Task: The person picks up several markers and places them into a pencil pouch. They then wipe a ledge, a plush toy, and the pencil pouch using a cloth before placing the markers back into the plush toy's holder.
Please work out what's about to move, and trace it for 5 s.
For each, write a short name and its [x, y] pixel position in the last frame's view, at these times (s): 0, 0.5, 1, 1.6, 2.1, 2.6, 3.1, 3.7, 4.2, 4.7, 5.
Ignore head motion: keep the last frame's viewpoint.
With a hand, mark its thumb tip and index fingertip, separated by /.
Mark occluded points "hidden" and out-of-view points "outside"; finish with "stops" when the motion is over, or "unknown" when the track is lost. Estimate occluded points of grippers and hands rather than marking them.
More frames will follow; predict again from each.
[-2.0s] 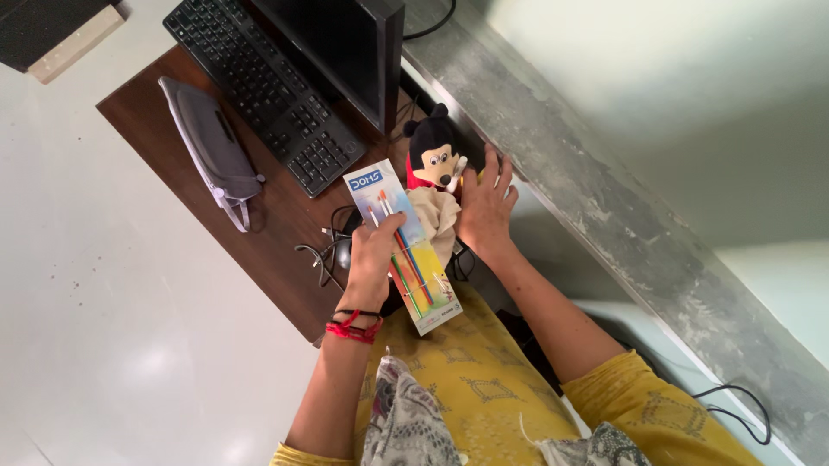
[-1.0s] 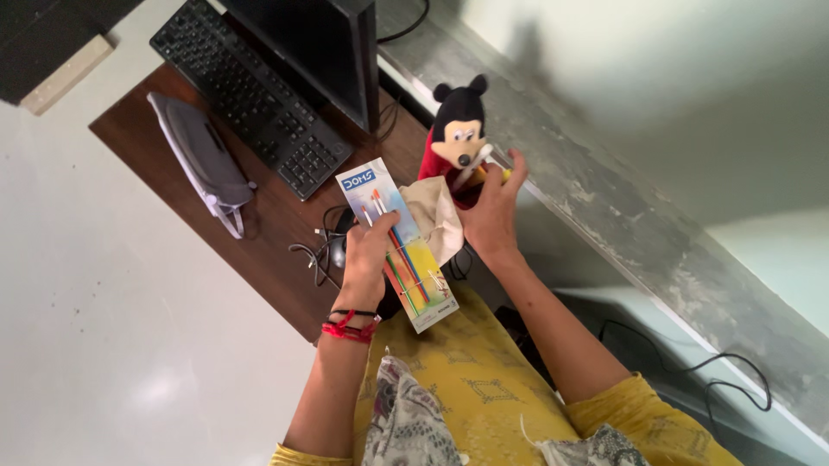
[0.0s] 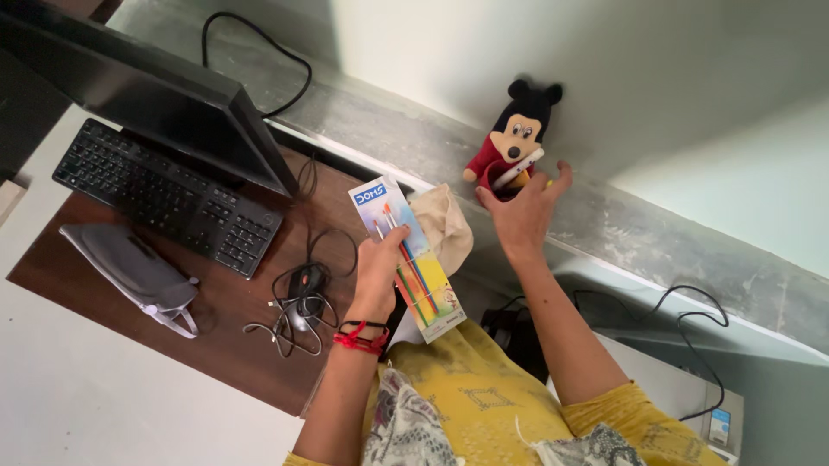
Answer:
DOMS paintbrush pack: [408, 259] [406, 256] [404, 252] [408, 254] [406, 254] [415, 246] [429, 237] [494, 227] [607, 191] [616, 183] [608, 186]
beige cloth: [443, 227] [441, 223] [439, 222] [444, 224] [442, 224] [446, 216] [451, 196] [498, 204] [548, 236] [549, 244] [549, 244]
left hand: [404, 229]/[411, 228] [403, 228]/[411, 227] [400, 223]/[408, 224] [406, 224]/[414, 227] [405, 226]/[413, 227] [409, 220]/[422, 224] [417, 215]/[437, 225] [476, 219]/[486, 222] [530, 237]/[539, 245] [526, 251]/[541, 247] [528, 252]/[541, 249]
right hand: [479, 188]/[534, 173] [481, 186]/[538, 174] [486, 196]/[532, 170] [483, 188]/[529, 171] [484, 195]/[529, 173] [468, 199]/[471, 190] [430, 261]/[444, 206] [509, 241]/[494, 217] [615, 202]/[612, 180] [622, 186]/[615, 173] [612, 190]/[605, 177]

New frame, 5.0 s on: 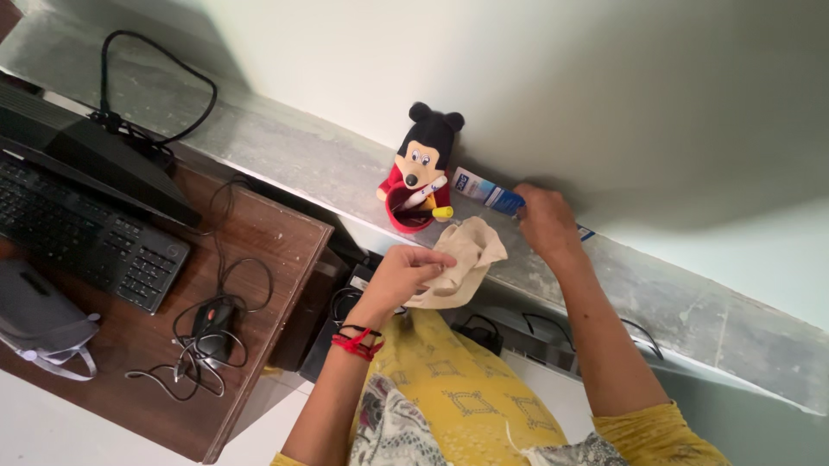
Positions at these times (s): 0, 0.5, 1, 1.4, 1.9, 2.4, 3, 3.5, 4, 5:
beige cloth: [460, 261] [457, 256] [458, 252] [457, 254] [458, 257] [402, 280] [311, 299] [213, 300] [158, 292] [175, 277]
lavender pencil pouch: [34, 313] [34, 313] [34, 313] [34, 313] [34, 313] [34, 313] [34, 313] [34, 313] [34, 313] [55, 235]
left hand: [439, 269]/[453, 266] [434, 266]/[448, 260] [437, 264]/[448, 256] [437, 263]/[450, 256] [435, 262]/[450, 255] [384, 252]/[391, 257] [285, 267]/[296, 255] [181, 271]/[188, 251] [102, 270]/[104, 262] [149, 237]/[127, 246]
right hand: [522, 208]/[515, 195] [520, 210]/[513, 198] [532, 204]/[529, 186] [532, 202]/[530, 192] [498, 213]/[492, 211] [409, 242]/[406, 229] [299, 288]/[285, 240] [211, 273]/[164, 259] [178, 264]/[136, 262] [185, 255]/[160, 254]

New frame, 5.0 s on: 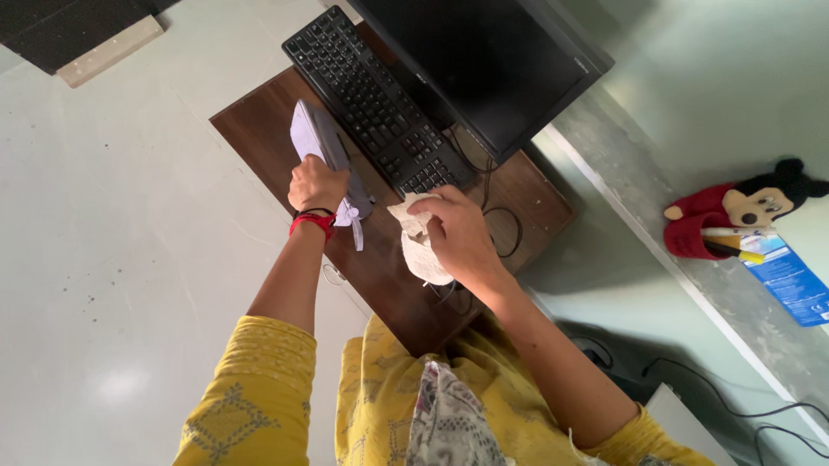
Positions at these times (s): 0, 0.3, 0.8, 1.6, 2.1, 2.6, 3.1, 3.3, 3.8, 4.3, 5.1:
beige cloth: [420, 239] [422, 239] [429, 237] [532, 203] [612, 310] [787, 352] outside outside outside outside [806, 297]
lavender pencil pouch: [325, 162] [328, 161] [342, 157] [473, 185] [582, 230] [704, 290] [786, 297] [784, 289] [768, 275] [761, 273] [789, 304]
left hand: [347, 174]/[322, 175] [345, 175]/[325, 173] [351, 154]/[337, 164] [481, 176]/[466, 190] [575, 224]/[546, 216] [716, 290]/[721, 265] [824, 286]/outside [820, 272]/outside [781, 246]/[814, 242] [773, 245]/[811, 239] [783, 243]/[805, 225]
right hand: [435, 220]/[412, 211] [436, 218]/[415, 210] [433, 216]/[426, 204] [492, 236]/[515, 195] [609, 249]/[610, 235] [769, 295]/[785, 254] outside outside outside outside outside

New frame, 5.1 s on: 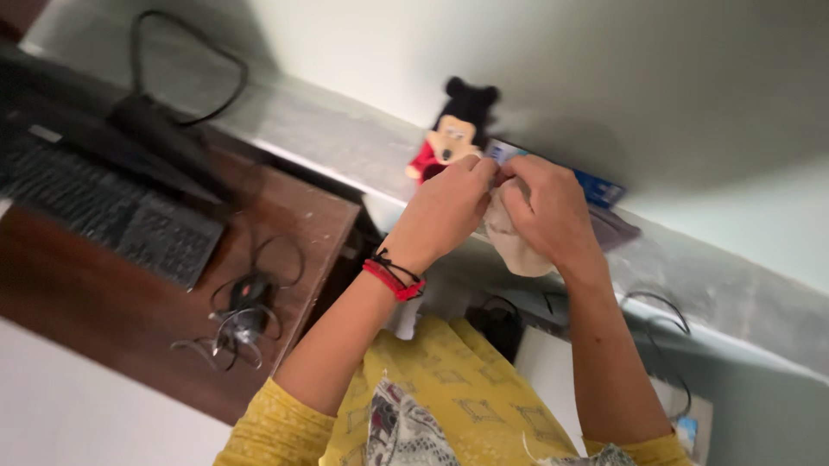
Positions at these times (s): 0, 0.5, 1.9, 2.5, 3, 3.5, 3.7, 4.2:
beige cloth: [513, 236] [380, 258] [97, 423] [48, 402] outside outside outside outside
left hand: [485, 196]/[489, 177] [347, 241]/[351, 214] [1, 456]/outside outside outside outside outside outside
right hand: [509, 186]/[504, 176] [372, 230]/[361, 208] [167, 362]/[139, 353] [168, 306]/[160, 304] outside/[2, 326] outside outside outside/[8, 155]

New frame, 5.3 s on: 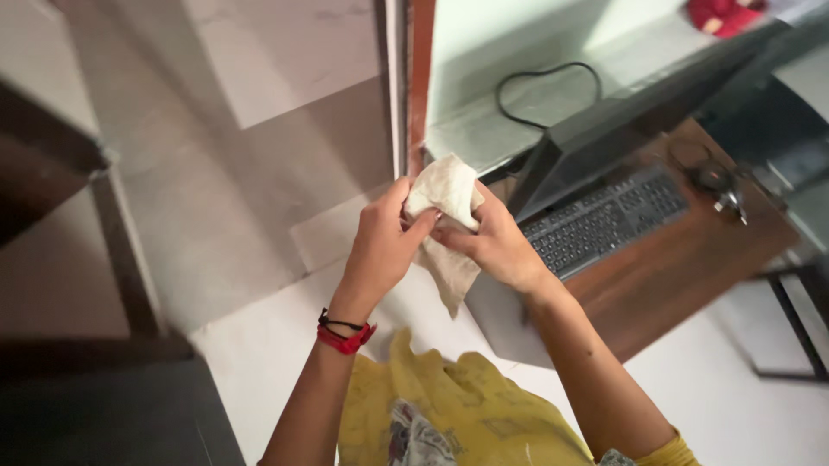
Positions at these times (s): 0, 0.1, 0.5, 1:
beige cloth: [446, 227] [451, 224] [475, 206] [579, 104]
left hand: [436, 211]/[421, 203] [444, 203]/[437, 186] [477, 167]/[482, 152] [575, 67]/[576, 69]
right hand: [436, 236]/[431, 188] [444, 229]/[439, 183] [478, 192]/[489, 171] [593, 77]/[610, 54]

